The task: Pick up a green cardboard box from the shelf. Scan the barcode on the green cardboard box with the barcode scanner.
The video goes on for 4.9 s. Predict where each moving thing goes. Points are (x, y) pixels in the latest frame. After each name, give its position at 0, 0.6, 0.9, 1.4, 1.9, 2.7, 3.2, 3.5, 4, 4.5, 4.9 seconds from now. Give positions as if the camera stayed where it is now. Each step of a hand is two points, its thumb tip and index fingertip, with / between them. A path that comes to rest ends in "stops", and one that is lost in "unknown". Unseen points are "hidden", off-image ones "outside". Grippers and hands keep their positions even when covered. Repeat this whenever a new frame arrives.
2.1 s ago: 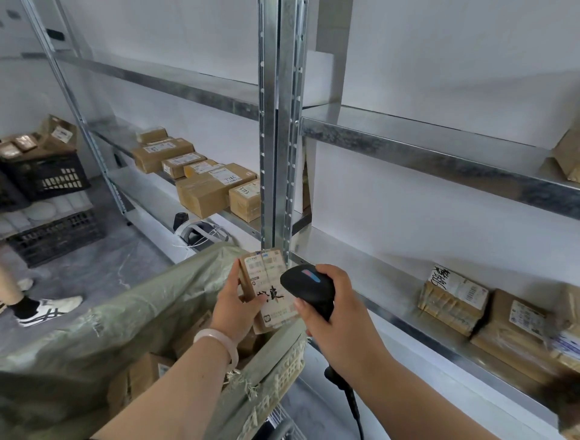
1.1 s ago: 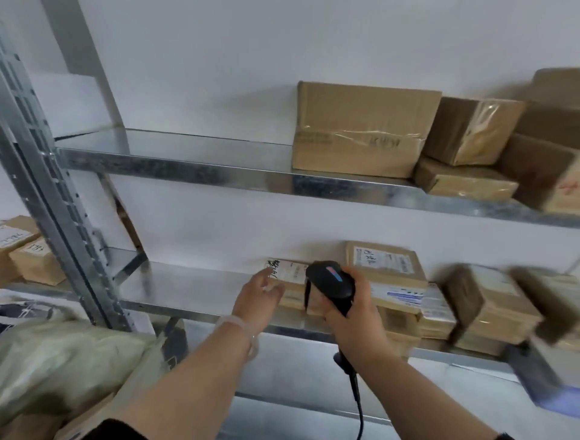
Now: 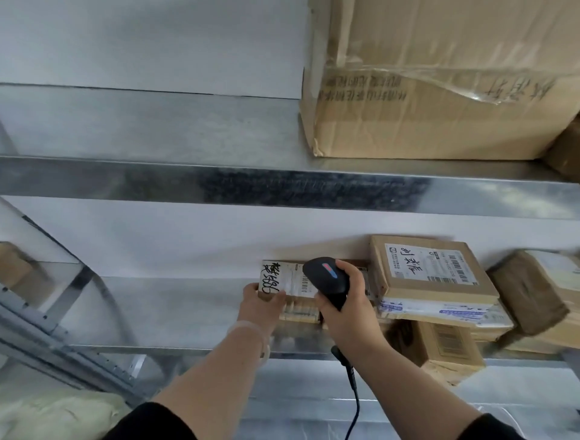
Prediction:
black corded barcode scanner: (327, 279) (328, 281) (374, 303) (485, 360) (483, 362) outside outside outside outside outside outside
small cardboard box with bold handwritten numbers: (290, 289) (269, 285) (307, 318) (385, 386) (389, 405) (226, 412) (175, 436) outside outside hidden hidden
left hand: (280, 290)/(265, 287) (253, 297)/(239, 280) (306, 345)/(255, 292) (381, 398)/(331, 388) (389, 411)/(348, 376) (238, 417)/(186, 386) outside/(139, 419) outside outside outside outside
right hand: (316, 294)/(336, 263) (317, 292)/(339, 265) (361, 319)/(383, 285) (462, 382)/(504, 341) (463, 394)/(497, 336) outside outside outside outside outside outside

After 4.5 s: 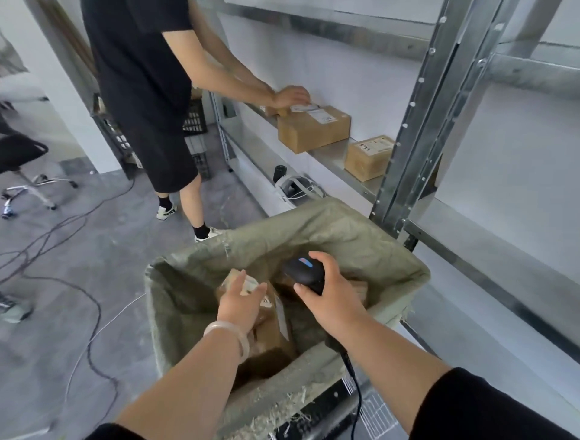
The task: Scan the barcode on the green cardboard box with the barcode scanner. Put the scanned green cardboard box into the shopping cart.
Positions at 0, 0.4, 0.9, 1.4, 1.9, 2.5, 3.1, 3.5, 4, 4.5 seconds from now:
black corded barcode scanner: (305, 273) (414, 271) outside outside outside hidden outside outside outside outside
left hand: (262, 284)/(244, 270) (375, 266)/(364, 246) outside outside outside outside outside outside outside outside
right hand: (296, 284)/(309, 252) (396, 285)/(421, 254) outside unknown

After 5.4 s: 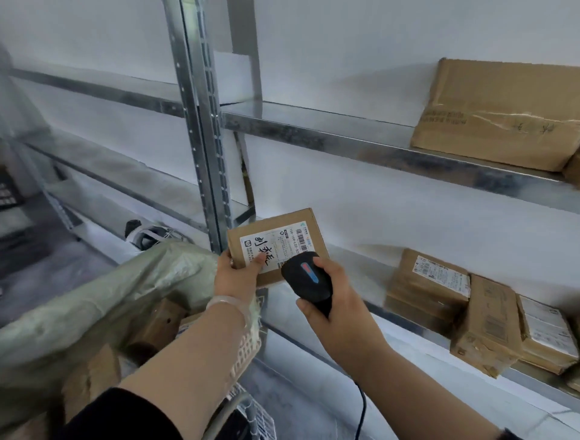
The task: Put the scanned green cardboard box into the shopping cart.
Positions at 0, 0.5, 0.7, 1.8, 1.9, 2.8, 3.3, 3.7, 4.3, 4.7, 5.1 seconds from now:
black corded barcode scanner: (308, 279) (116, 319) (86, 337) (281, 280) (323, 283) (560, 343) (475, 283) (466, 280) (478, 266) (484, 264) (530, 279)
cardboard box with blue-printed tape and handwritten label: (276, 246) outside outside outside stops
brown cardboard box with printed white label: (430, 286) (430, 286) (430, 286) (430, 286) (430, 286) (430, 286) (432, 273) (426, 277) (413, 263) (427, 270) (457, 274)
left hand: (262, 254)/(243, 248) (53, 337)/(18, 348) (12, 371)/outside (259, 271)/(249, 249) (301, 271)/(291, 247) (476, 316)/(456, 293) (423, 278)/(419, 263) (416, 277)/(403, 262) (391, 261)/(389, 239) (406, 257)/(407, 229) (439, 243)/(429, 221)
right hand: (300, 302)/(313, 263) (108, 342)/(116, 299) (78, 358)/(86, 316) (272, 295)/(288, 265) (312, 297)/(333, 267) (537, 357)/(578, 330) (459, 289)/(487, 271) (451, 284)/(479, 270) (462, 271)/(491, 255) (467, 275)/(497, 251) (512, 284)/(548, 265)

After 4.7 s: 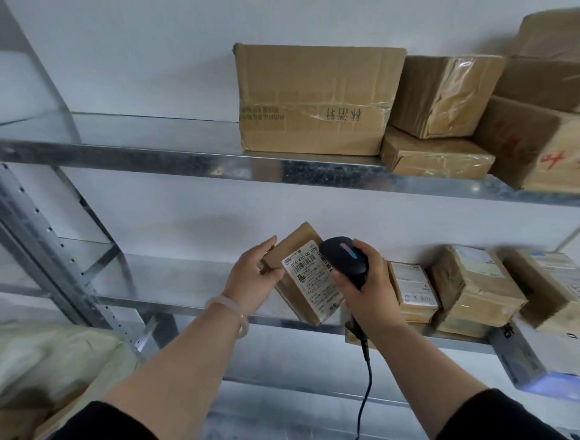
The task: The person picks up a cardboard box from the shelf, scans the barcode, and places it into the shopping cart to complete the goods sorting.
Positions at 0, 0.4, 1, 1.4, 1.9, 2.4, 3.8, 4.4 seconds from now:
black corded barcode scanner: (345, 259) (383, 264) (438, 271) (455, 280) (436, 315) (328, 362) outside outside
brown cardboard box with printed white label: (304, 274) (326, 272) (359, 268) (370, 271) (351, 301) (249, 314) outside hidden
left hand: (280, 268)/(276, 237) (302, 248)/(291, 224) (356, 248)/(324, 216) (374, 270)/(352, 227) (354, 307)/(338, 270) (240, 329)/(214, 290) outside outside
right hand: (335, 273)/(352, 243) (370, 273)/(393, 247) (414, 278)/(459, 254) (430, 293)/(475, 263) (418, 340)/(445, 296) (312, 390)/(338, 336) outside outside

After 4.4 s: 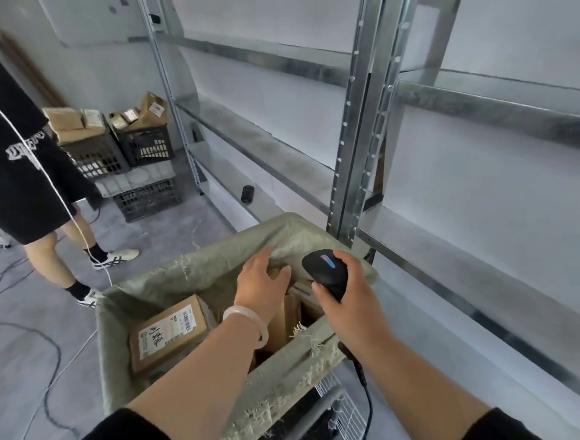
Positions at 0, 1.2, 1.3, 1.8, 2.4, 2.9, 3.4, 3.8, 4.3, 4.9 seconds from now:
left hand: (286, 264)/(269, 240) outside outside outside outside outside outside outside outside outside

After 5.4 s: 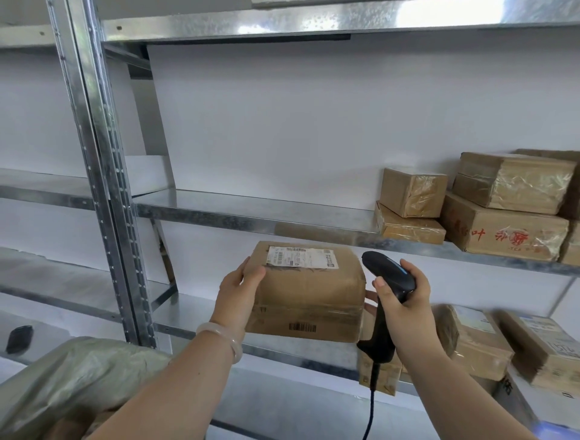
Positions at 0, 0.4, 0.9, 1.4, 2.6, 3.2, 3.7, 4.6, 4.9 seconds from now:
black corded barcode scanner: (390, 277) (379, 287) (366, 294) (360, 295) (287, 311) (254, 322) (174, 342) outside (54, 367)
large cardboard box with green lettering: (306, 290) (298, 284) (292, 284) (286, 285) (265, 301) (237, 311) (161, 336) outside outside
left hand: (259, 261)/(263, 256) (264, 286)/(259, 268) (244, 277)/(246, 266) (248, 278)/(247, 269) (230, 304)/(222, 286) (203, 319)/(196, 299) (124, 352)/(112, 333) outside (31, 392)/outside
right hand: (377, 280)/(399, 261) (366, 291)/(388, 272) (354, 302)/(376, 280) (346, 306)/(368, 281) (273, 330)/(288, 296) (239, 340)/(256, 309) (159, 365)/(174, 325) outside (38, 395)/(52, 349)

